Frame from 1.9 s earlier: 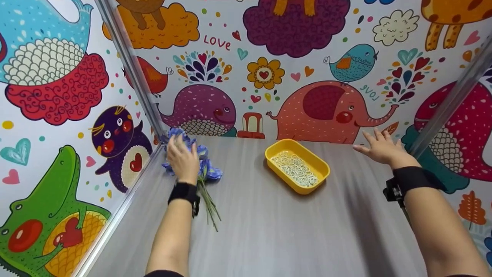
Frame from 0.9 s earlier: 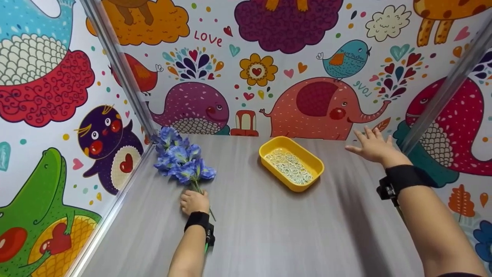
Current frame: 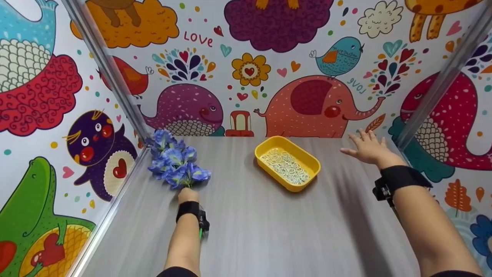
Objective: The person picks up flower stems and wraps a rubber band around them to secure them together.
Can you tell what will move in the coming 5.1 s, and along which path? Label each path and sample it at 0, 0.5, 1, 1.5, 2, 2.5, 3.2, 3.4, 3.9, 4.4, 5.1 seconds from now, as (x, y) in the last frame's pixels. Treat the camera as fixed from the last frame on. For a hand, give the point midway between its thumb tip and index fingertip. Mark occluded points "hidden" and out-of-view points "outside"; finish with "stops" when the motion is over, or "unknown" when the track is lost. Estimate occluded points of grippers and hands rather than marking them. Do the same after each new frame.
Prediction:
bunch of blue artificial flowers: (181, 169) (186, 167) (190, 166) (203, 159) (213, 165) (212, 174) (214, 175) (218, 177) (218, 172) stops

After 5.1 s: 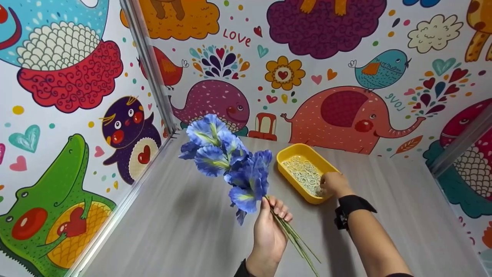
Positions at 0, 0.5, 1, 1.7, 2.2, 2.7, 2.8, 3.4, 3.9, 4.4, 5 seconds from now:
bunch of blue artificial flowers: (244, 173) (245, 172) (243, 173) (244, 172) (247, 172) (250, 173) (251, 173) (254, 174) stops
white rubber band: hidden (327, 175) (326, 168) (326, 241) (309, 266) (303, 250) (303, 247) (298, 238) (300, 237) (297, 236) (302, 227)
right hand: (322, 190) (327, 178) (330, 174) (329, 239) (312, 266) (305, 252) (305, 248) (300, 237) (300, 234) (301, 239) (309, 220)

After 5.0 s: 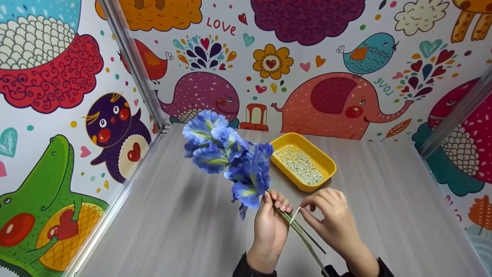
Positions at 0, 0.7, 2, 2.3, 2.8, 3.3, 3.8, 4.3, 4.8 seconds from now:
bunch of blue artificial flowers: (245, 168) (245, 169) (236, 161) (245, 160) (255, 162) (265, 163) (270, 172) (258, 180) (240, 178)
white rubber band: (294, 217) (299, 214) (290, 205) (295, 208) (300, 206) (314, 206) (313, 204) (301, 203) (296, 209)
left hand: (269, 198) (270, 199) (262, 179) (272, 182) (279, 190) (285, 191) (287, 196) (276, 191) (269, 192)
right hand: (300, 210) (310, 204) (293, 227) (298, 227) (308, 209) (332, 197) (332, 188) (314, 195) (298, 222)

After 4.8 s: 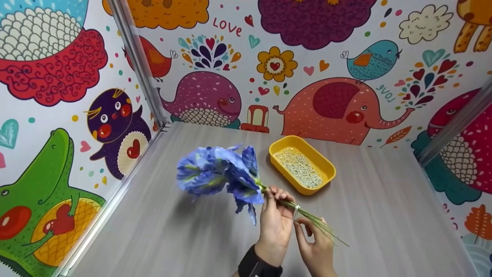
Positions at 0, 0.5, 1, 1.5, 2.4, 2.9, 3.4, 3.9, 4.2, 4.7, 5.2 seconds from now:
bunch of blue artificial flowers: (242, 178) (253, 180) (267, 176) (261, 169) (259, 166) (262, 165) (271, 166) (278, 167) (281, 165) (274, 165) (272, 165)
white rubber band: (296, 212) (304, 218) (314, 221) (316, 224) (313, 224) (313, 225) (313, 226) (310, 225) (310, 226) (312, 228) (308, 221)
left hand: (270, 193) (288, 200) (298, 209) (292, 202) (285, 193) (289, 195) (294, 197) (299, 202) (299, 201) (295, 200) (294, 196)
right hand: (298, 225) (307, 232) (330, 216) (336, 234) (331, 234) (326, 231) (319, 228) (314, 224) (314, 221) (319, 220) (311, 221)

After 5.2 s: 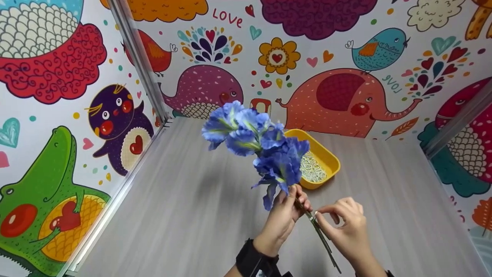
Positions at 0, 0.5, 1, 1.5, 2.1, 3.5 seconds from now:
bunch of blue artificial flowers: (275, 160) (271, 156) (262, 140) (250, 129) (251, 137) (255, 163)
white rubber band: (313, 216) (309, 214) (294, 198) (260, 183) (254, 184) (258, 204)
left hand: (298, 192) (294, 188) (282, 173) (259, 163) (255, 165) (260, 189)
right hand: (315, 216) (314, 210) (343, 181) (378, 166) (381, 158) (384, 166)

